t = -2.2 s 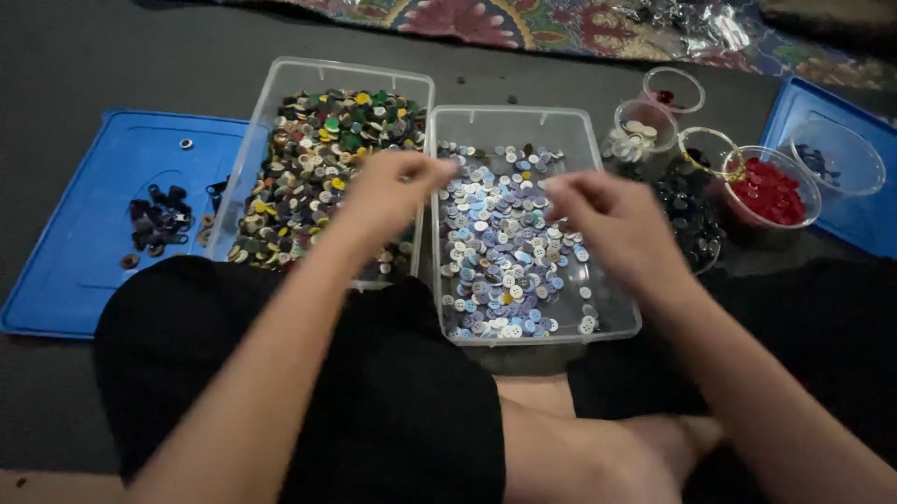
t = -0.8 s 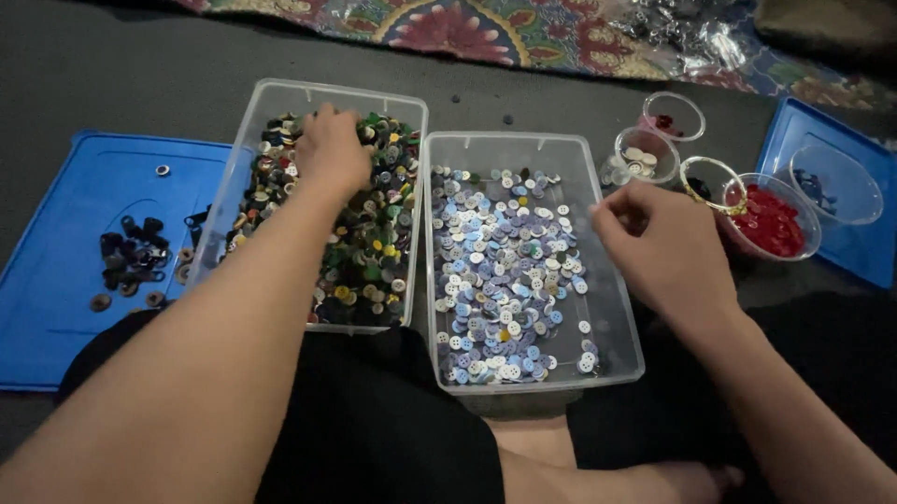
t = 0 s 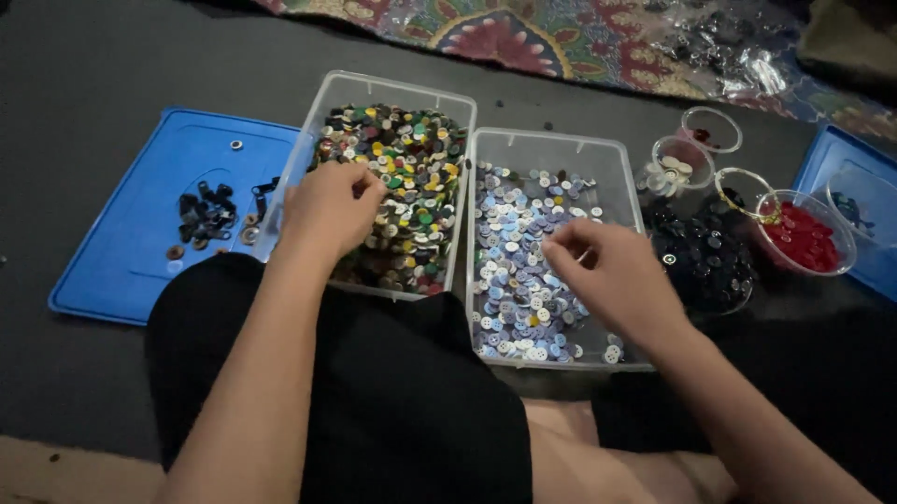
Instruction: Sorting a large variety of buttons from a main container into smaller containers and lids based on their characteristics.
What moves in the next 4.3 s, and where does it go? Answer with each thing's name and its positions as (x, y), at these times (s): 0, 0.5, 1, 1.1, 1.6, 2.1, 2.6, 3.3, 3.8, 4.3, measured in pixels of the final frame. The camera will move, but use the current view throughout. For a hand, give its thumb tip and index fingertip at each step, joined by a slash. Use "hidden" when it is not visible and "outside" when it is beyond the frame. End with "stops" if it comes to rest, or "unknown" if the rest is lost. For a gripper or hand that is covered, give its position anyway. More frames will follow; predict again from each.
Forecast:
left hand: (375, 190)/(379, 203) (376, 212)/(385, 218) (375, 212)/(384, 214) (375, 209)/(387, 209) (375, 211)/(385, 215) (375, 211)/(384, 218) (376, 209)/(386, 218) (409, 225)/(398, 209) (393, 218)/(391, 209) (366, 211)/(380, 214)
right hand: (553, 255)/(547, 258) (482, 265)/(476, 258) (542, 209)/(537, 195) (562, 251)/(559, 236) (564, 242)/(563, 240) (553, 218)/(549, 229) (511, 286)/(510, 279) (524, 305)/(518, 292) (535, 299)/(530, 287) (550, 282)/(550, 279)

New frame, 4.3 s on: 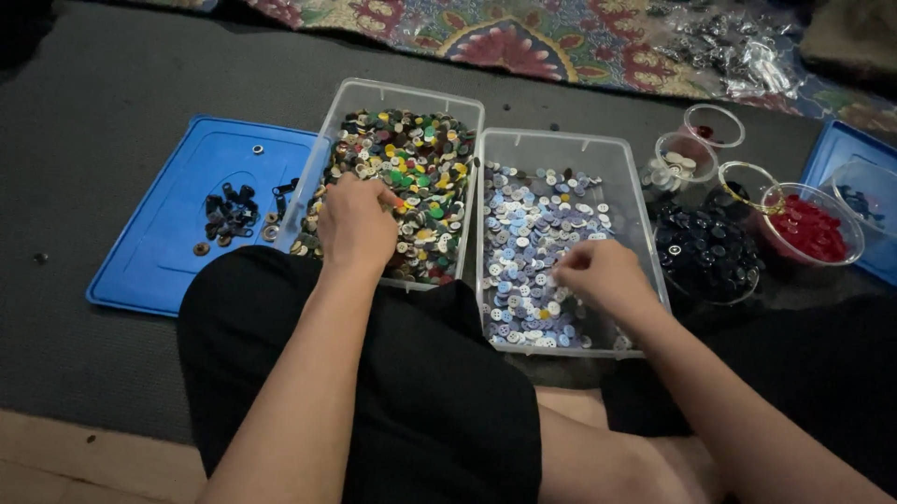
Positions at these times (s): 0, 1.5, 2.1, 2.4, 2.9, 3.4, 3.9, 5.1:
left hand: (380, 209)/(394, 211) (418, 220)/(414, 210) (405, 207)/(402, 201) (410, 203)/(404, 204) (405, 167)/(411, 193) (415, 167)/(420, 198) (418, 208)/(419, 198) (375, 144)/(374, 149)
right hand: (561, 277)/(561, 274) (575, 248)/(583, 253) (462, 248)/(445, 229) (462, 229)/(446, 216) (425, 176)/(420, 175) (423, 184)/(427, 186) (713, 212)/(733, 222) (608, 235)/(594, 166)

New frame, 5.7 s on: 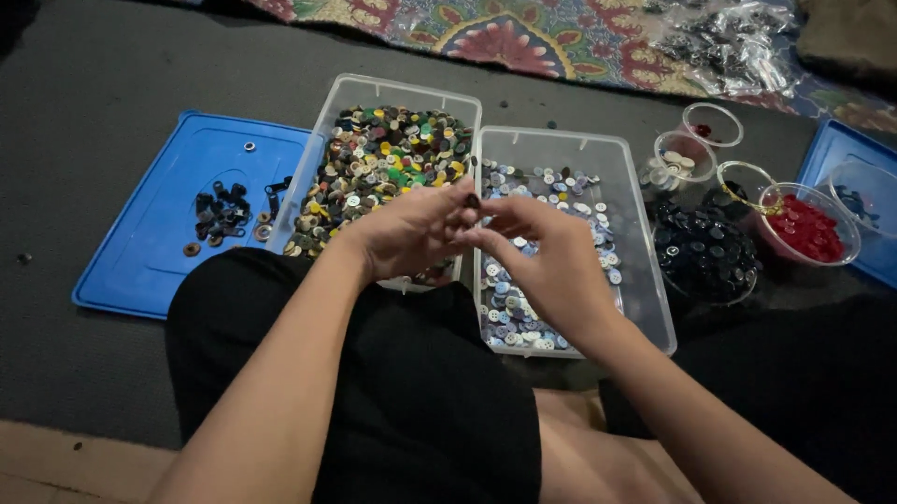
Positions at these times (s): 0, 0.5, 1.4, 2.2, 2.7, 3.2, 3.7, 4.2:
left hand: (471, 175)/(473, 200) (478, 207)/(469, 203) (409, 192)/(408, 187) (468, 240)/(442, 184) (462, 239)/(439, 194) (397, 205)/(390, 189) (410, 210)/(409, 199) (427, 194)/(421, 199)
right hand: (464, 237)/(473, 211) (540, 219)/(539, 224) (511, 283)/(506, 262) (470, 264)/(468, 228) (458, 272)/(466, 244) (686, 204)/(708, 210) (660, 223)/(682, 149) (543, 275)/(540, 209)

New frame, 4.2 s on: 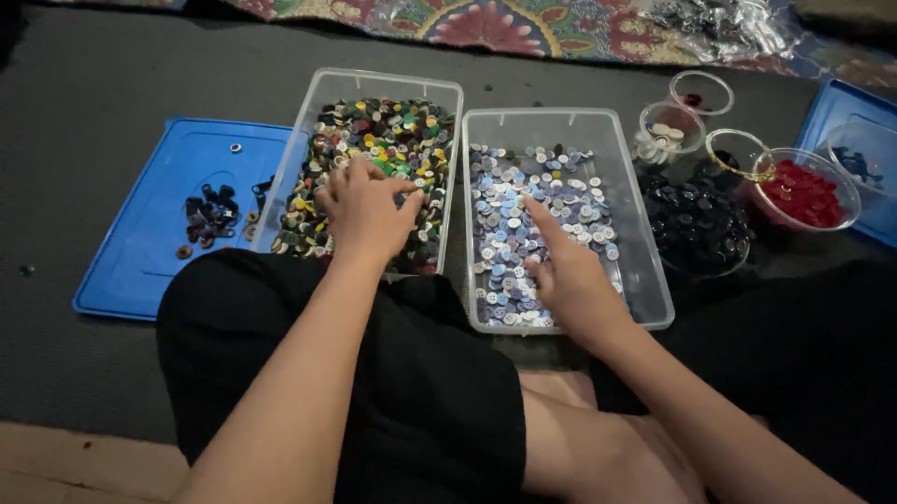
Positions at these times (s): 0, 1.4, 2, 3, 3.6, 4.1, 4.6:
left hand: (413, 190)/(409, 195) (377, 187)/(380, 184) (407, 194)/(402, 198) (511, 248)/(506, 242) (437, 148)/(432, 162) (436, 149)/(434, 169) (425, 146)/(416, 177)
right hand: (533, 265)/(526, 199) (528, 270)/(513, 229) (536, 272)/(506, 243) (527, 250)/(529, 243) (711, 201)/(719, 199) (652, 203)/(644, 195) (626, 216)/(614, 204)

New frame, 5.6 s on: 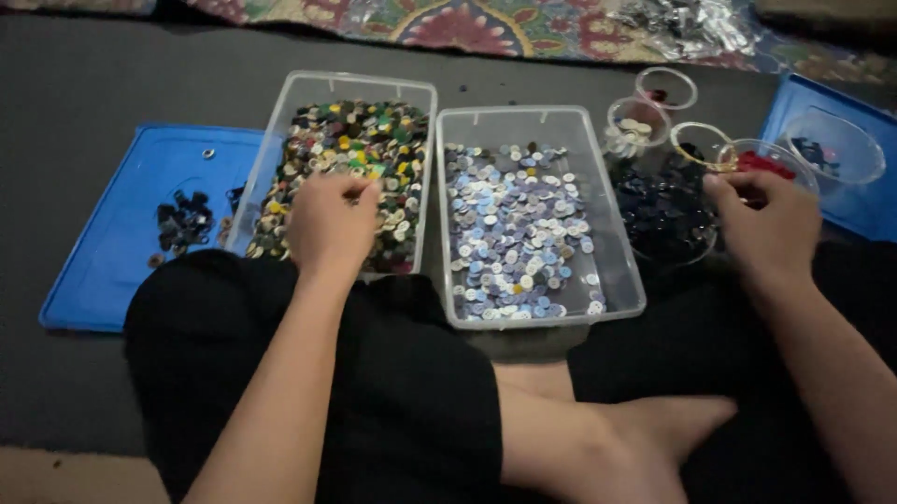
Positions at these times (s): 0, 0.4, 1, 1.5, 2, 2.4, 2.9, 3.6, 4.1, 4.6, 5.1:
left hand: (373, 189)/(368, 196) (355, 206)/(352, 198) (401, 250)/(391, 244) (386, 221)/(384, 236) (371, 177)/(348, 240) (415, 195)/(400, 238) (386, 199)/(387, 209) (258, 189)/(261, 197) (386, 249)/(374, 229) (348, 186)/(344, 233) (342, 185)/(363, 225)
right hand: (717, 185)/(727, 189) (739, 191)/(733, 175) (656, 257)/(626, 217) (633, 261)/(612, 233) (560, 239)/(552, 209) (410, 216)/(413, 206) (384, 223)/(383, 202) (414, 163)/(406, 158) (486, 281)/(471, 271) (485, 289)/(468, 282) (482, 292)/(469, 283)

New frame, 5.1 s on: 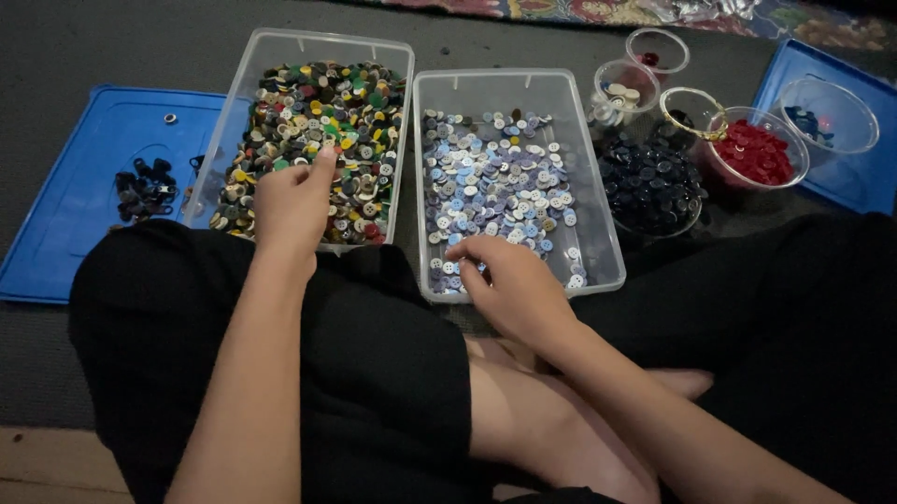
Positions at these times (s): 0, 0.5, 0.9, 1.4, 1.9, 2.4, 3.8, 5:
left hand: (317, 151)/(341, 195) (330, 189)/(288, 183) (319, 191)/(306, 157) (333, 182)/(323, 173) (350, 190)/(339, 174) (342, 186)/(334, 182) (421, 189)/(412, 165) (59, 279)/outside
right hand: (466, 266)/(453, 257) (465, 266)/(452, 258) (487, 210)/(512, 171) (484, 266)/(479, 249) (494, 250)/(491, 244) (498, 239)/(497, 239) (477, 296)/(475, 290) (500, 112)/(503, 110)

